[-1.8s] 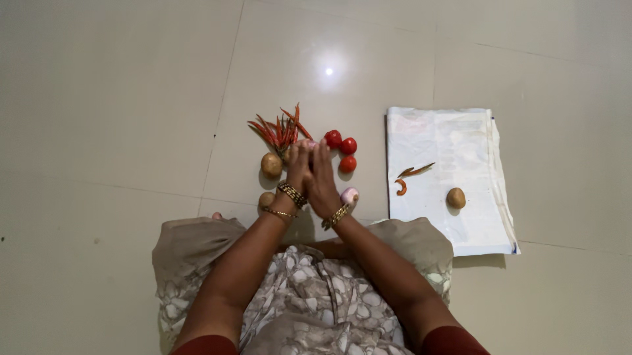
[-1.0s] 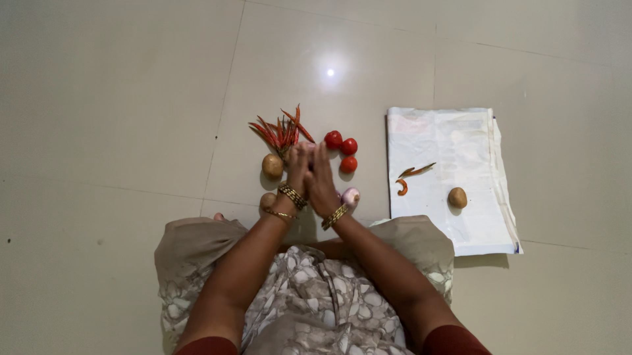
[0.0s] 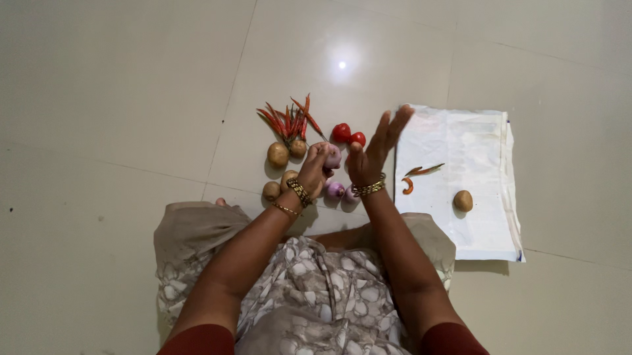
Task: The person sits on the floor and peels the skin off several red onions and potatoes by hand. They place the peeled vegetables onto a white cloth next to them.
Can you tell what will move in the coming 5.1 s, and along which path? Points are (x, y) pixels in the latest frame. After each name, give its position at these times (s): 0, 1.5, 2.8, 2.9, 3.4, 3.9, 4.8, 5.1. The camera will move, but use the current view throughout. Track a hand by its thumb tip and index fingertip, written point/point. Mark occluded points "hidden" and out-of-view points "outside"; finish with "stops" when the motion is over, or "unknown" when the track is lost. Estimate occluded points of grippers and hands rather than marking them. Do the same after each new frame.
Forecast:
red onion: (330, 156) (331, 156) (351, 175) (350, 174) (327, 151) (334, 154) (327, 146) (339, 158)
left hand: (325, 146)/(329, 146) (323, 146)/(328, 147) (349, 166)/(355, 165) (349, 166)/(352, 161) (318, 140)/(327, 142) (327, 142)/(335, 144) (317, 138)/(325, 141) (335, 151)/(343, 151)
right hand: (355, 143)/(388, 112) (349, 133)/(341, 138) (389, 135)/(377, 125) (387, 137)/(377, 127) (339, 146)/(339, 133) (346, 145)/(346, 124) (323, 157)/(331, 135) (358, 143)/(351, 131)

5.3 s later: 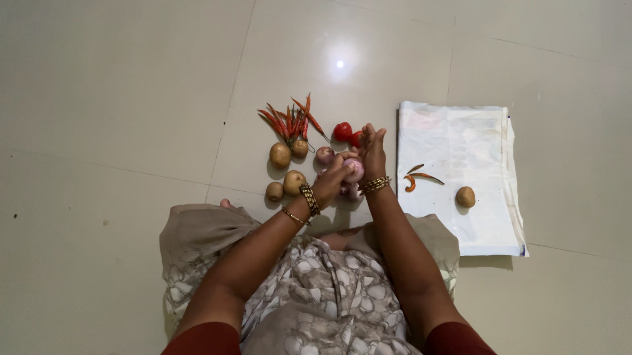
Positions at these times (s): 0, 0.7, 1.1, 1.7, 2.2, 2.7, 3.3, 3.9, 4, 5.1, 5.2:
red onion: (353, 171) (343, 162) (339, 155) (334, 149) (315, 142) (331, 148) (349, 163) (330, 145) (337, 151) (345, 160) (334, 150)
left hand: (350, 165)/(355, 159) (348, 156)/(347, 155) (345, 149)/(340, 139) (331, 143)/(329, 134) (316, 131)/(321, 140) (328, 144)/(333, 144) (355, 160)/(355, 147) (329, 141)/(331, 136) (338, 144)/(340, 137) (353, 161)/(349, 149) (334, 142)/(336, 144)
right hand: (385, 129)/(367, 123) (366, 136)/(360, 124) (353, 138)/(343, 134) (338, 146)/(339, 130) (317, 167)/(325, 137) (342, 139)/(335, 129) (373, 132)/(369, 122) (335, 151)/(345, 128) (350, 141)/(354, 125) (372, 133)/(372, 119) (346, 140)/(349, 126)

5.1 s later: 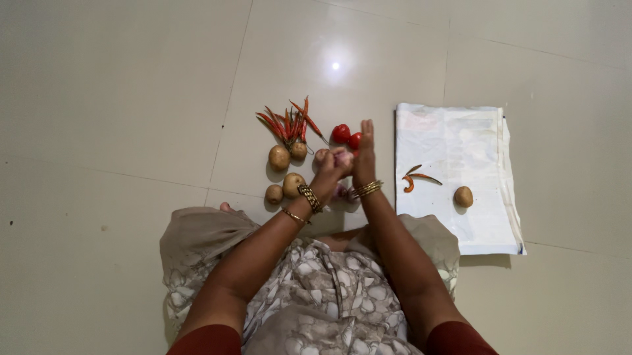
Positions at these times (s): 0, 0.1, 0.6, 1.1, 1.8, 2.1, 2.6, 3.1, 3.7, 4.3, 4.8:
red onion: (344, 161) (332, 151) (340, 160) (324, 149) (318, 144) (320, 144) (335, 153) (326, 148) (314, 141) (318, 150) (328, 153)
left hand: (351, 161)/(347, 150) (332, 143)/(334, 144) (340, 154)/(346, 155) (313, 138)/(323, 137) (313, 135)/(320, 137) (319, 137)/(323, 138) (337, 148)/(336, 141) (326, 141)/(327, 137) (305, 133)/(310, 129) (313, 139)/(320, 141) (327, 147)/(333, 142)
right hand: (370, 133)/(369, 120) (345, 141)/(347, 126) (356, 136)/(354, 127) (325, 156)/(327, 138) (320, 156)/(326, 133) (322, 157)/(325, 135) (345, 141)/(345, 125) (331, 154)/(336, 129) (315, 165)/(324, 135) (321, 154)/(323, 139) (334, 135)/(323, 140)

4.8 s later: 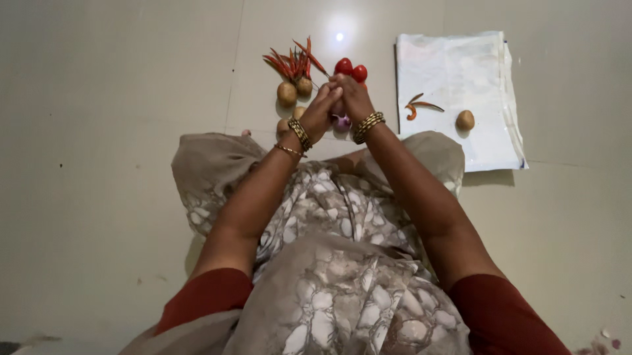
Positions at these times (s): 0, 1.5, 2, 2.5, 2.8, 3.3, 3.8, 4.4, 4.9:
brown potato: (465, 120) (465, 120) (465, 120) (468, 102) (469, 96) hidden hidden outside (342, 65)
left hand: (335, 90)/(342, 86) (325, 89)/(332, 96) (339, 100)/(335, 99) (348, 96)/(338, 89) (348, 94)/(339, 88) (332, 67)/(338, 58) (340, 84)/(348, 79) (300, 62)/(309, 56) (353, 100)/(357, 85)
right hand: (342, 77)/(330, 85) (319, 120)/(329, 87) (342, 118)/(340, 107) (463, 128)/(483, 118) (462, 102)/(479, 95) (336, 72)/(337, 50) (335, 74)/(346, 53) (307, 112)/(311, 81) (370, 64)/(378, 51)

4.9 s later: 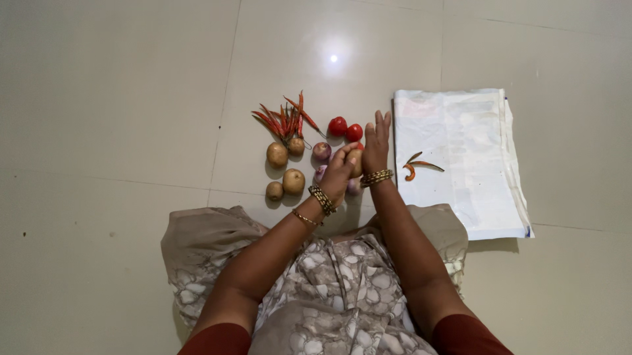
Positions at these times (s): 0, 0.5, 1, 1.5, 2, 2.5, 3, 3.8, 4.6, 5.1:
brown potato: (354, 162) (347, 158) (339, 153) hidden hidden hidden (326, 154) (350, 157) (357, 154) (346, 156)
left hand: (356, 156)/(359, 142) (309, 131)/(335, 138) (337, 141)/(337, 145) (310, 133)/(318, 132) (312, 136)/(338, 136) (319, 143)/(328, 138) (315, 139)/(326, 134) (353, 154)/(354, 139) (363, 153)/(362, 135) (310, 125)/(326, 128)
right hand: (371, 123)/(378, 110) (324, 156)/(321, 136) (350, 140)/(335, 136) (320, 154)/(317, 138) (329, 149)/(324, 135) (324, 151)/(319, 134) (323, 165)/(322, 134) (362, 128)/(364, 114) (371, 119)/(367, 109) (323, 157)/(319, 130)

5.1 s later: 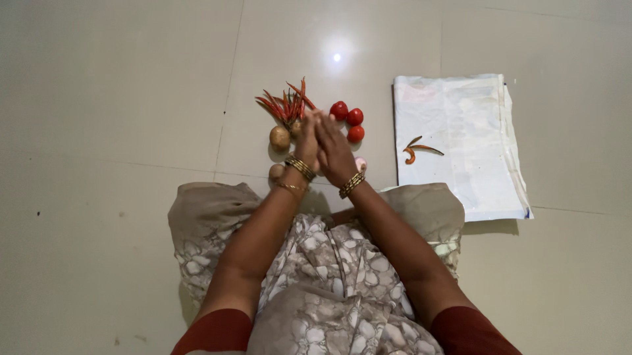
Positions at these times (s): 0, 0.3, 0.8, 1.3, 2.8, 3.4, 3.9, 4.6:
brown potato: (344, 143) (337, 144) (340, 146) (344, 148) hidden (308, 123) (342, 143) (323, 144)
left hand: (307, 112)/(324, 116) (331, 125)/(343, 128) (320, 122)/(325, 120) (340, 141)/(349, 136) (314, 122)/(334, 113) (309, 121)/(311, 117) (336, 134)/(343, 124) (313, 136)/(311, 141)
right hand: (321, 145)/(317, 117) (342, 118)/(332, 107) (326, 125)/(330, 105) (359, 111)/(364, 97) (323, 135)/(327, 110) (316, 148)/(313, 122) (362, 113)/(348, 103) (319, 160)/(316, 131)

